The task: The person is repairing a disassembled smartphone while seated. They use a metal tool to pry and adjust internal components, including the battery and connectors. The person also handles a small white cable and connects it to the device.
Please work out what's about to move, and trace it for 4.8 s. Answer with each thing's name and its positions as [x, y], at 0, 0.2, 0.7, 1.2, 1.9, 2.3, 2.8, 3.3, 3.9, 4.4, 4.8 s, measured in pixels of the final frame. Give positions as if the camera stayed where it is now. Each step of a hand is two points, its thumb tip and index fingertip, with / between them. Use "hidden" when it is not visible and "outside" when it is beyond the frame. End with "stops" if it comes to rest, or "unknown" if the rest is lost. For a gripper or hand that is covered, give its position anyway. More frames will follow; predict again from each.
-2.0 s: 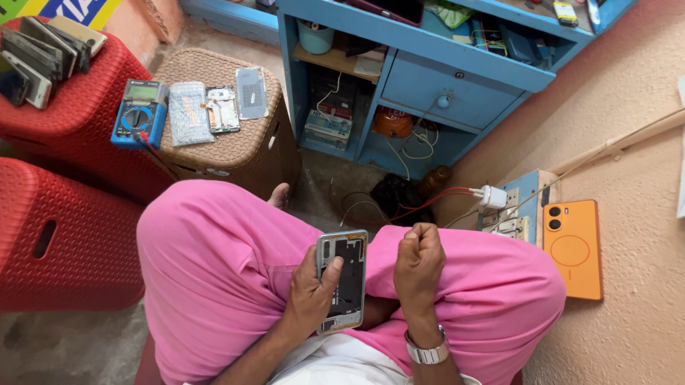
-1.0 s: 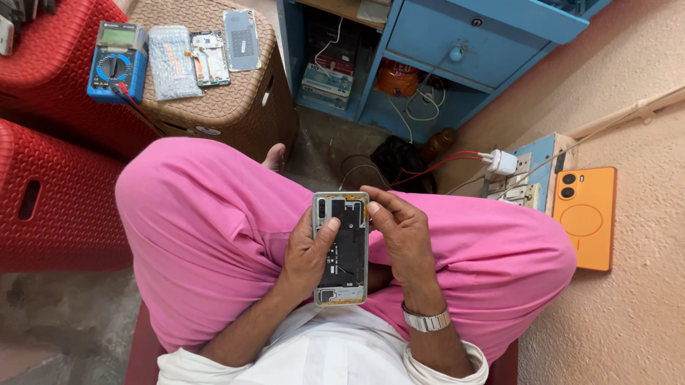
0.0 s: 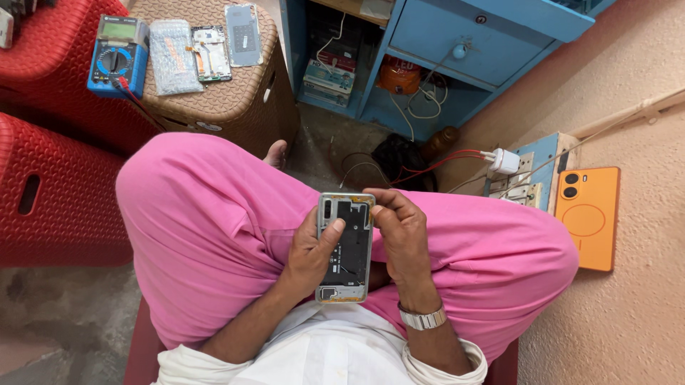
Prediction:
left hand: [338, 222]/[347, 212] [342, 225]/[344, 218] [345, 226]/[344, 223] [344, 224]/[346, 217] [345, 228]/[344, 225] [338, 220]/[343, 214] [336, 221]/[343, 209] [331, 221]/[341, 213] [337, 224]/[344, 215] [337, 226]/[328, 194] [338, 226]/[327, 190]
right hand: [375, 207]/[366, 193] [377, 207]/[369, 196] [378, 207]/[372, 198] [377, 208]/[369, 197] [377, 210]/[371, 200] [382, 214]/[369, 197] [371, 201]/[365, 192] [399, 199]/[393, 196] [409, 199]/[410, 179] [411, 211]/[408, 199] [412, 197]/[411, 183]

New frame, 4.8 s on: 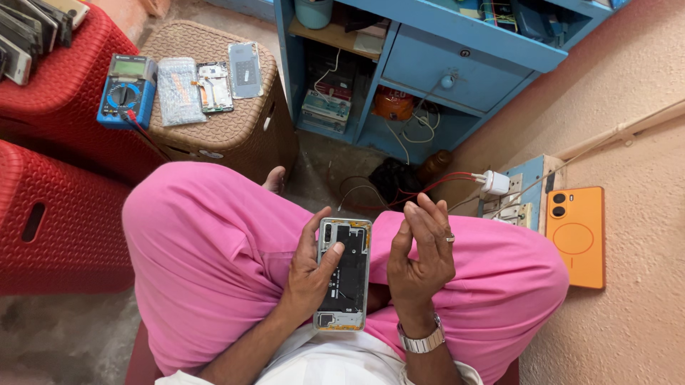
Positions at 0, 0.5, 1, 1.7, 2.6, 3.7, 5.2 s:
disassembled smartphone with exposed black interior: [342, 274] [346, 266] [334, 221] [234, 198] [269, 211] [419, 283] [413, 283]
slim metal pry tool: hidden hidden hidden hidden outside [457, 295] [425, 288]
left hand: [338, 246]/[328, 211] [335, 241]/[325, 208] [319, 191]/[332, 158] [191, 149]/[236, 135] [241, 173]/[270, 172] [414, 250]/[416, 241] [407, 259]/[405, 241]
right hand: [408, 218]/[407, 204] [402, 208]/[397, 200] [362, 192]/[361, 182] outside outside [438, 256]/[449, 246] [400, 262]/[406, 248]

